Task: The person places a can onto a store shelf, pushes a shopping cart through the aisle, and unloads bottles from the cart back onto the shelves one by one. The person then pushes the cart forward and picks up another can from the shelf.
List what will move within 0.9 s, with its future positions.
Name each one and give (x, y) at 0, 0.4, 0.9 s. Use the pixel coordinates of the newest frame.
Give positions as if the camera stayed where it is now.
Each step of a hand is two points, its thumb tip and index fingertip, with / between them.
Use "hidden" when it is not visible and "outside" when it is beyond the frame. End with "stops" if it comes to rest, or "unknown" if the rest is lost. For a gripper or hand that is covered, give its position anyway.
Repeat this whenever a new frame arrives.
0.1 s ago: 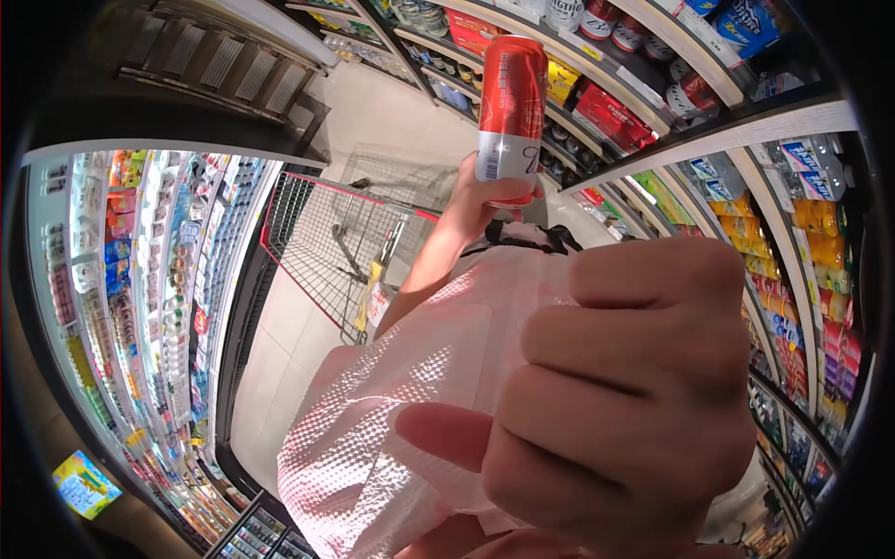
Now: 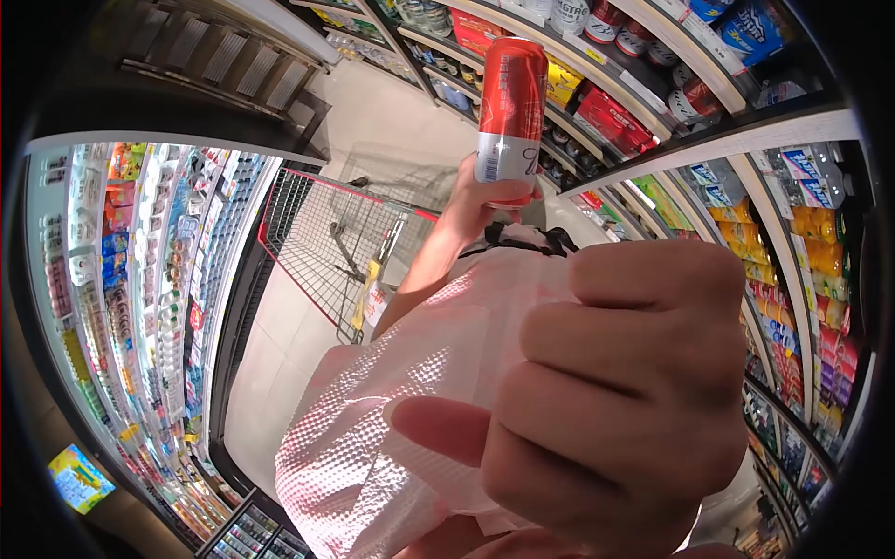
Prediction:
red and white beer can: (512, 119) (517, 136) (515, 140)
left hand: (522, 186)/(528, 160) (525, 202)/(534, 179) (526, 207)/(531, 178)

